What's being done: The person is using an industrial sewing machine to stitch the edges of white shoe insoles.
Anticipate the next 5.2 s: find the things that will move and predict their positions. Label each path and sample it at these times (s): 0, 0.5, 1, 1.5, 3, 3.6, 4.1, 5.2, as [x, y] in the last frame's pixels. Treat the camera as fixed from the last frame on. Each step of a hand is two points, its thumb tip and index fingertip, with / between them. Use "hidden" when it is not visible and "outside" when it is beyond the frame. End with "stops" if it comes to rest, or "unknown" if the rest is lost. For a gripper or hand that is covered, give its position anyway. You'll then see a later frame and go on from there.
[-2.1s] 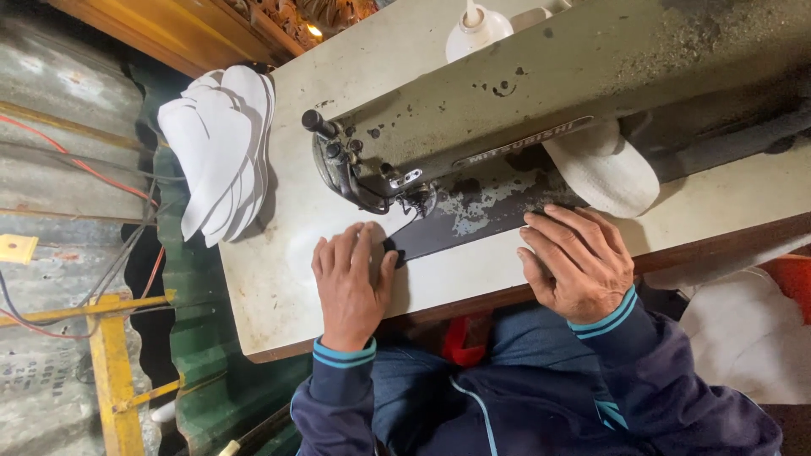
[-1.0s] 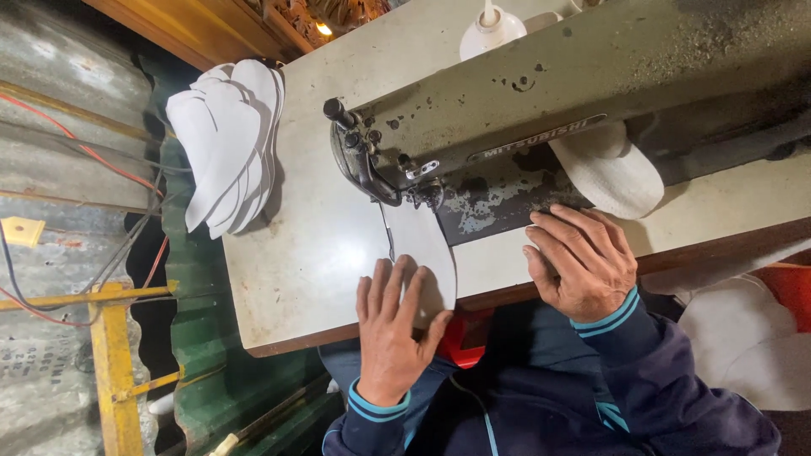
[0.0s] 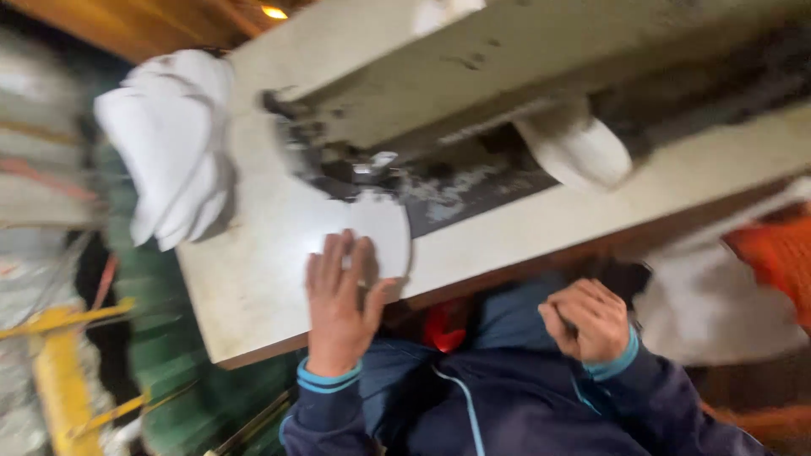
white shoe insole: [379, 223] [367, 201] [367, 214] [357, 207] [314, 128] [313, 125] [313, 125] [307, 137]
white shoe insole: hidden hidden [694, 287] [689, 292] [478, 307] [381, 287] [390, 290] [387, 276]
left hand: [393, 282]/[365, 242] [375, 259]/[359, 227] [366, 242]/[356, 211] [355, 231]/[343, 201] [324, 232]/[295, 196] [345, 271]/[357, 251] [344, 269]/[351, 245] [300, 181]/[288, 147]
right hand: [546, 304]/[549, 318] [638, 310]/[640, 308] [657, 305]/[713, 314] [658, 305]/[719, 319] [497, 306]/[501, 294] [418, 289]/[398, 265] [404, 270]/[377, 261] [407, 257]/[382, 247]

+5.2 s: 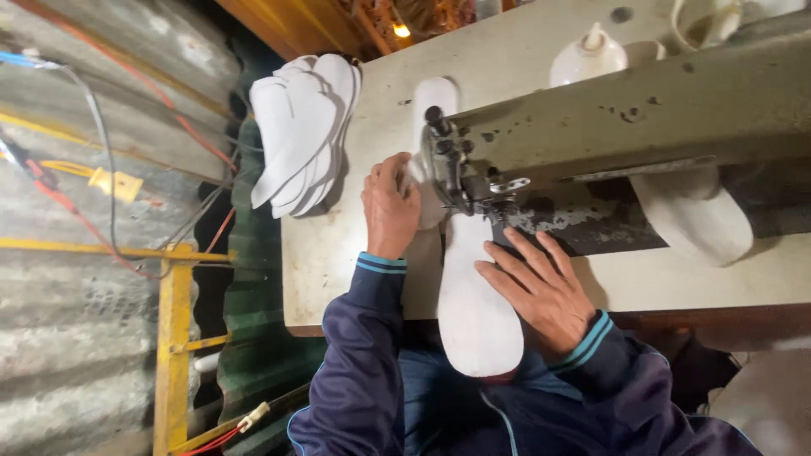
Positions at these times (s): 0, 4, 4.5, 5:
white shoe insole: [426, 152] [328, 142] stops
left hand: [407, 188]/[406, 157] [450, 262]/[468, 243] [450, 259]/[470, 242] [462, 272]/[457, 239]

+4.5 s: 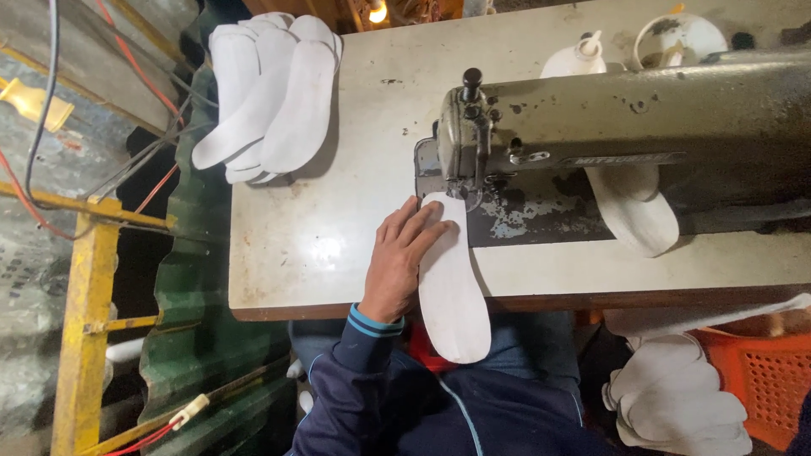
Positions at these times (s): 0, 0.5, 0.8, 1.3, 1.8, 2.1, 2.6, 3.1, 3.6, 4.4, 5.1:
white shoe insole: [450, 276] [452, 275] [451, 269] [445, 252] [444, 246] [444, 238] [447, 234] [458, 227] [456, 227] [455, 218] [454, 216]
left hand: [429, 241]/[451, 226] [441, 255]/[441, 221] [425, 237]/[443, 218] [393, 231]/[420, 208] [407, 232]/[419, 210] [412, 233]/[421, 210] [415, 232]/[424, 211] [426, 234]/[432, 216] [426, 234]/[432, 218] [455, 252]/[452, 226] [462, 257]/[451, 224]

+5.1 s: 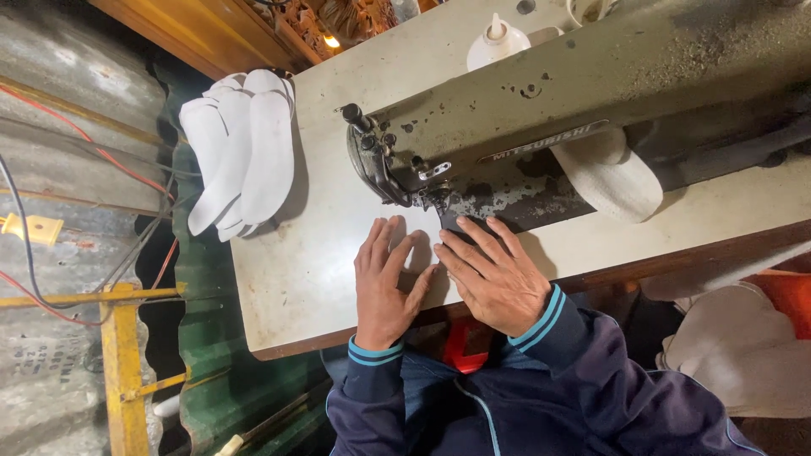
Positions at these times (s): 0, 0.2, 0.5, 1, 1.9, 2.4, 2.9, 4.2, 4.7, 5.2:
white shoe insole: [416, 228] [415, 226] [412, 222] [407, 214] [407, 210] [357, 187] [352, 208] [395, 246] [402, 260] [406, 259]
left hand: [436, 265]/[418, 234] [432, 265]/[417, 234] [426, 260]/[413, 232] [410, 238]/[405, 211] [409, 229]/[405, 205] [416, 233]/[406, 207] [416, 241]/[406, 216] [416, 277]/[401, 249] [418, 316]/[404, 289] [416, 323]/[409, 304]
right hand: [448, 270]/[432, 246] [446, 272]/[435, 244] [439, 273]/[433, 241] [426, 267]/[428, 234] [423, 268]/[425, 228] [423, 267]/[425, 228] [424, 268]/[427, 227] stops

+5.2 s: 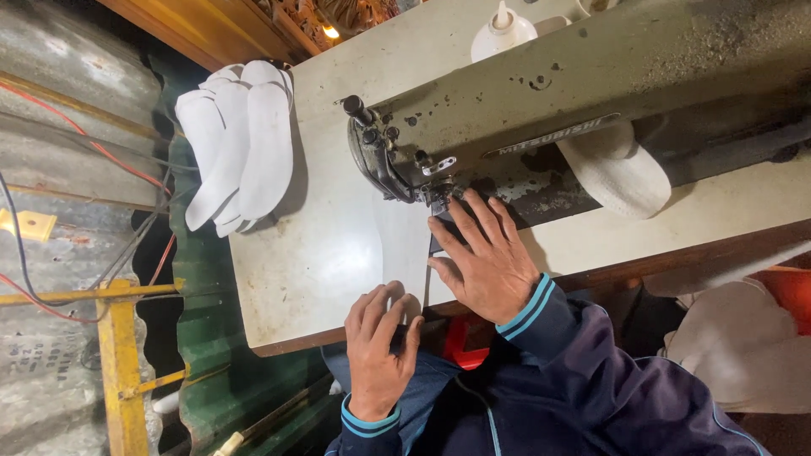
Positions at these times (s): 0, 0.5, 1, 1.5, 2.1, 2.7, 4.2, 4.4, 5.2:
white shoe insole: [405, 253] [414, 246] [417, 237] [412, 225] [413, 218] [414, 214] [381, 204] [356, 220] [409, 251]
left hand: [416, 318]/[409, 299] [432, 319]/[429, 303] [432, 303]/[427, 287] [434, 288]/[420, 256] [429, 272]/[413, 241] [409, 240]/[404, 212] [407, 230]/[402, 205] [407, 238]/[404, 215] [438, 280]/[425, 249]
right hand: [430, 260]/[431, 221] [451, 247]/[436, 224] [450, 244]/[438, 225] [453, 250]/[438, 226] [451, 250]/[437, 226] [449, 247]/[436, 224] [439, 250]/[434, 224] stops

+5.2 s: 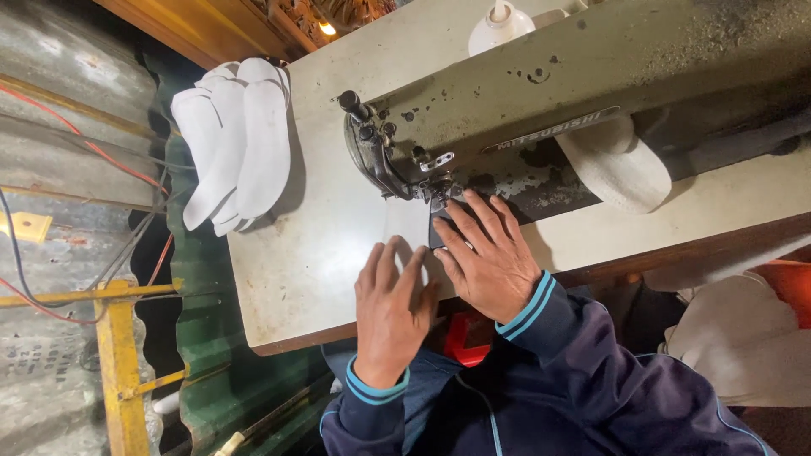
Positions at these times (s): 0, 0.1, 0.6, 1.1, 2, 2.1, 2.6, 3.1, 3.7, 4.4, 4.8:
white shoe insole: [408, 251] [422, 251] [422, 245] [422, 236] [414, 219] [414, 218] [412, 210] [406, 207] [401, 205] [359, 206] [400, 236]
left hand: [438, 280]/[423, 248] [443, 290]/[431, 260] [469, 313]/[439, 270] [457, 304]/[431, 263] [427, 269]/[409, 238] [425, 266]/[407, 235] [417, 244]/[404, 223] [412, 230]/[401, 205] [407, 216]/[404, 195] [410, 232]/[395, 210] [426, 266]/[414, 236]
right hand: [435, 250]/[435, 223] [439, 250]/[438, 221] [449, 246]/[441, 223] [451, 245]/[442, 222] [445, 244]/[445, 229] [443, 245]/[444, 231] [438, 252]/[437, 240] [431, 255]/[431, 229] [424, 261]/[429, 224] [427, 262]/[431, 228] [433, 270]/[435, 237]

